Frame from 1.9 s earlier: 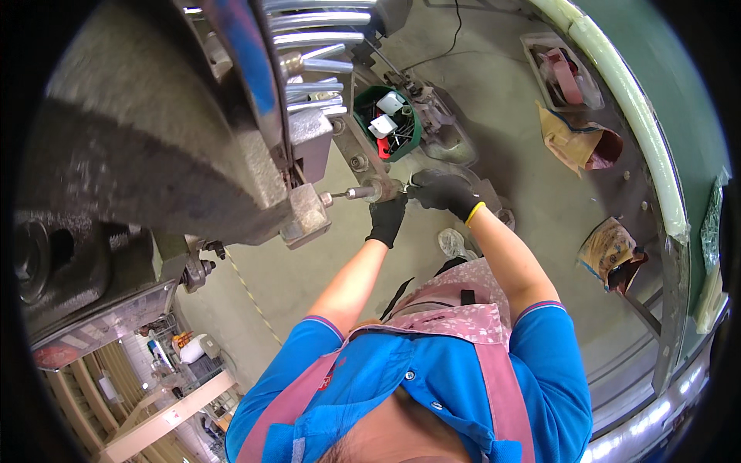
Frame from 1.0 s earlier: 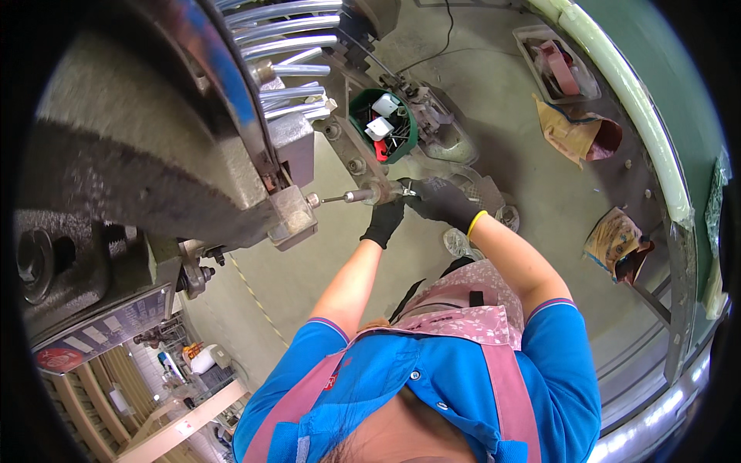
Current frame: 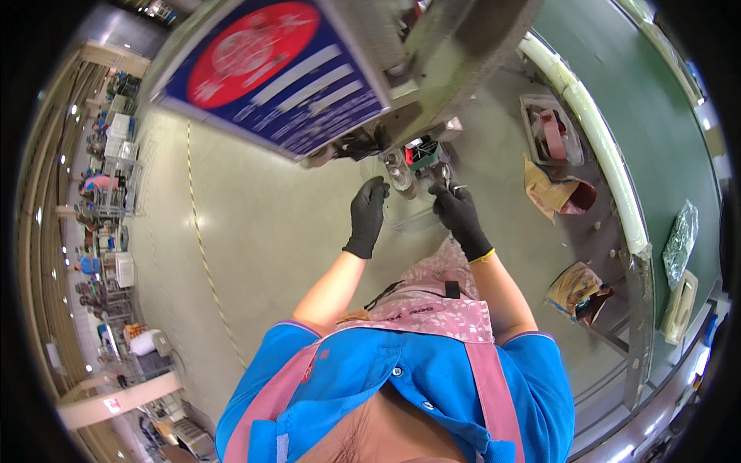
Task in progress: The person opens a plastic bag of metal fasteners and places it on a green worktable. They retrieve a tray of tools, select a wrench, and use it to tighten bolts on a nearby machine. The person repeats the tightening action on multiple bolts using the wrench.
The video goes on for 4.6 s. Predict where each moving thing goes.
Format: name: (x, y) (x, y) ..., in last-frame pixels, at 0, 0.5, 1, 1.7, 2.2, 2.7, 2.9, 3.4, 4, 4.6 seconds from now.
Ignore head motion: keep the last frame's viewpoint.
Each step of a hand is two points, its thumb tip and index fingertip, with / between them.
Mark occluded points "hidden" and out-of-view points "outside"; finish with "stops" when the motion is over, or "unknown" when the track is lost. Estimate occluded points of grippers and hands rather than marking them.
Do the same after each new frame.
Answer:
silver open-end wrench: (447, 183) (382, 209) (371, 213) (407, 225) (391, 227) (388, 219) (386, 215) (378, 211) (423, 203) (443, 200)
left hand: (381, 186)/(384, 179) (316, 189)/(336, 172) (315, 188)/(336, 169) (358, 228)/(356, 205) (383, 252)/(374, 211) (364, 231)/(352, 190) (365, 230)/(352, 187) (356, 222)/(346, 184) (361, 244)/(358, 234) (412, 198)/(410, 201)
right hand: (435, 188)/(431, 192) (390, 175)/(366, 175) (384, 172)/(359, 170) (393, 216)/(378, 176) (380, 233)/(366, 182) (373, 204)/(361, 211) (370, 197)/(358, 208) (366, 194)/(349, 200) (381, 156)/(384, 147) (441, 203)/(445, 210)

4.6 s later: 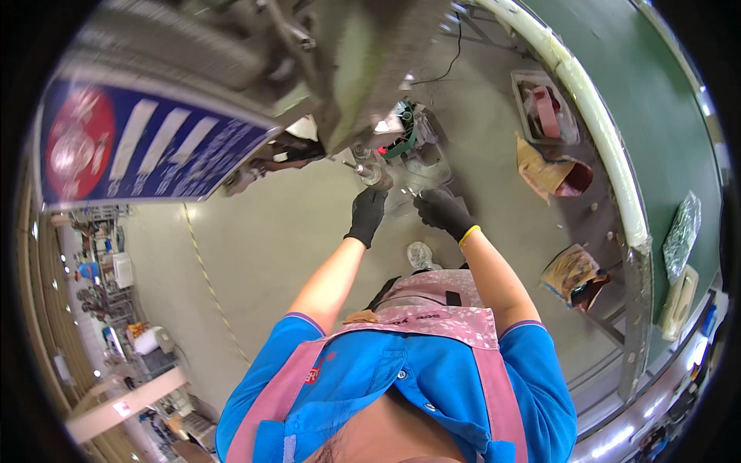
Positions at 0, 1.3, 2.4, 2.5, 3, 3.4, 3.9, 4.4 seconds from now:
silver open-end wrench: (417, 196) (418, 172) (423, 175) (422, 171) (418, 162) (415, 172) (417, 201) (358, 222)
left hand: (383, 194)/(382, 196) (403, 180)/(401, 180) (408, 171)/(408, 168) (407, 171)/(408, 168) (405, 177)/(402, 174) (379, 155)/(369, 141) (354, 187)/(353, 169) (290, 211)/(287, 183)
right hand: (414, 199)/(419, 206) (420, 169)/(419, 177) (412, 173)/(410, 180) (412, 171)/(412, 175) (418, 171)/(415, 161) (411, 177)/(413, 171) (404, 207)/(409, 210) (354, 191)/(335, 192)

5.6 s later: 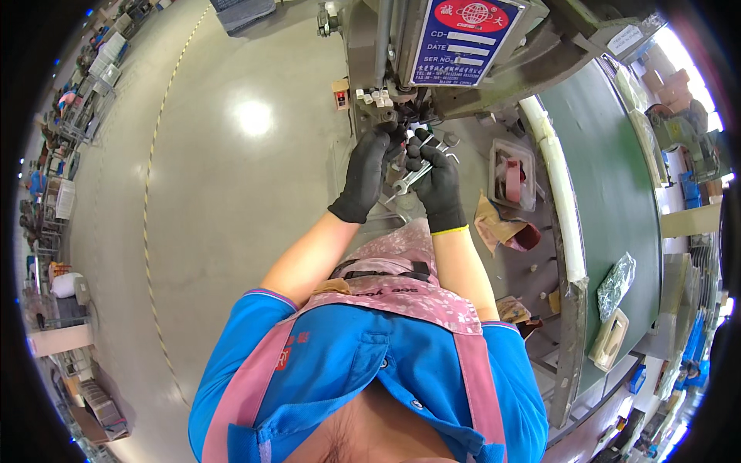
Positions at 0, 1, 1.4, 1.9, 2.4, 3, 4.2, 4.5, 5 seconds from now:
silver open-end wrench: (424, 166) (505, 182) (522, 206) (511, 208) (501, 209) (496, 196) (441, 193) (443, 184) (423, 180)
thin metal hex key: (419, 177) (494, 198) (535, 211) (525, 216) (515, 218) (509, 204) hidden hidden hidden
small silver rivet: hidden (474, 170) (482, 191) (470, 191) (459, 193) (450, 185) hidden hidden hidden
left hand: (384, 135)/(396, 125) (460, 179)/(459, 166) (469, 193)/(470, 186) (456, 196)/(462, 186) (447, 199)/(453, 189) (444, 192)/(452, 184) (412, 183)/(408, 186) (421, 165)/(420, 164) (430, 174)/(435, 177)
right hand: (426, 144)/(421, 131) (472, 180)/(466, 163) (482, 202)/(485, 185) (473, 196)/(477, 186) (461, 197)/(467, 190) (462, 187)/(465, 189) (438, 201)/(438, 206) (444, 193)/(443, 193) (433, 201)/(432, 198)

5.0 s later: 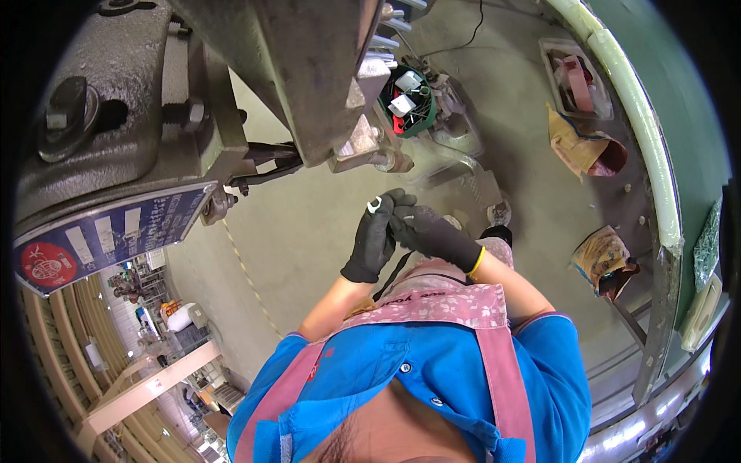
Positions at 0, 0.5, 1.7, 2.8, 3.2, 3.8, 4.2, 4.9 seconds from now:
silver open-end wrench: (377, 211) (355, 179) (357, 171) (437, 185) (449, 165) (449, 148) (445, 156) (441, 159)
thin metal hex key: hidden (484, 182) (438, 157) hidden hidden hidden hidden hidden
left hand: (383, 201)/(400, 193) (381, 168)/(373, 150) (380, 162)/(374, 148) (439, 177)/(452, 180) (428, 169)/(431, 169) (435, 157)/(431, 159) (433, 158)/(431, 157) (429, 159)/(431, 149)
right hand: (400, 233)/(398, 229) (427, 165)/(431, 164) (416, 161)/(411, 150) (443, 201)/(447, 195) (451, 170)/(450, 174) (456, 155)/(454, 156) (436, 154)/(438, 157) (439, 161)/(442, 161)

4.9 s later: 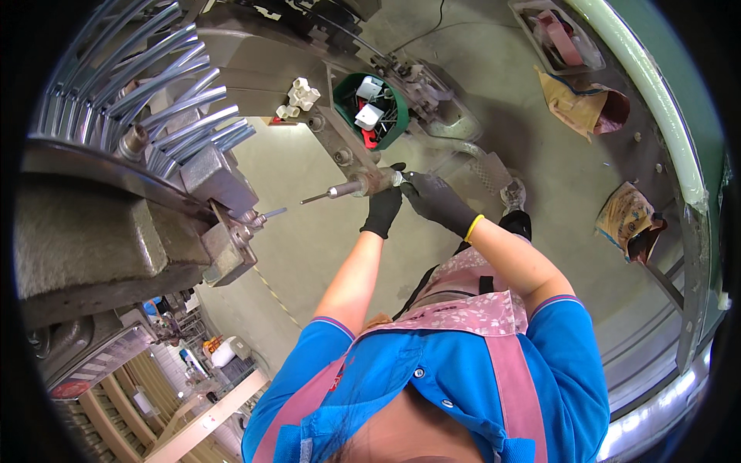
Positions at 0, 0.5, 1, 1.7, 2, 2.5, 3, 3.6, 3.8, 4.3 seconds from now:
silver open-end wrench: (406, 184) (409, 173) (405, 186) (308, 311) (287, 307) (264, 329) (277, 366) (282, 428) (285, 439) (295, 430)
small silver rivet: (274, 213) (274, 213) hidden hidden hidden hidden (294, 281) (304, 319) (311, 326) (317, 326)
left hand: (401, 180)/(401, 167) (401, 184)/(402, 174) (386, 201)/(386, 193) (253, 288)/(252, 270) (248, 289)/(246, 270) (217, 322)/(211, 310) (251, 343)/(255, 328) (261, 398)/(252, 386) (275, 408)/(262, 396) (280, 421)/(261, 412)
right hand: (403, 188)/(409, 185) (412, 182)/(407, 166) (407, 189)/(403, 177) (280, 289)/(270, 278) (259, 289)/(259, 276) (240, 309)/(227, 302) (262, 359)/(239, 333) (261, 411)/(252, 398) (256, 419)/(253, 408) (269, 411)/(263, 406)

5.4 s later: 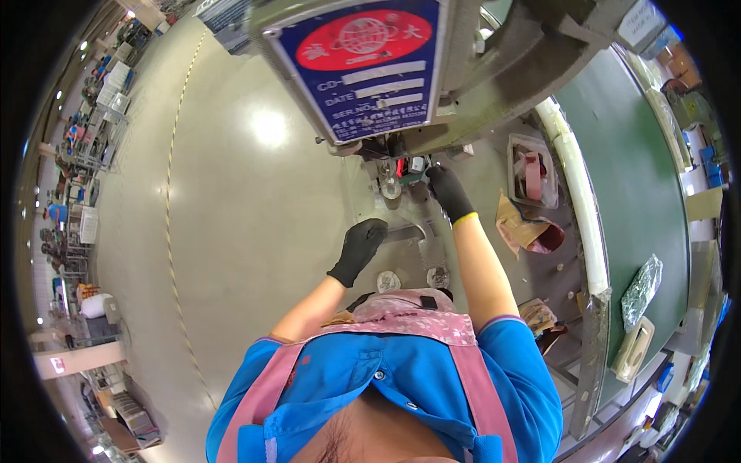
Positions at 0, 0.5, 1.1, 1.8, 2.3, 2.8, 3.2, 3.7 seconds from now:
silver open-end wrench: (431, 169) (424, 205) (432, 193) (431, 194) (432, 191) (437, 189) (435, 188) (443, 204)
left hand: (386, 231)/(385, 227) (406, 205)/(402, 209) (417, 201)/(411, 201) (419, 194)/(422, 190) (419, 192)/(420, 190) (413, 198)/(414, 193) (415, 199)/(411, 195) (380, 197)/(382, 188)
right hand: (431, 184)/(426, 169) (427, 209)/(428, 209) (432, 192)/(431, 193) (429, 194)/(430, 196) (430, 192)/(432, 190) (436, 192)/(434, 189) (435, 192)/(435, 190) (431, 198)/(421, 211)

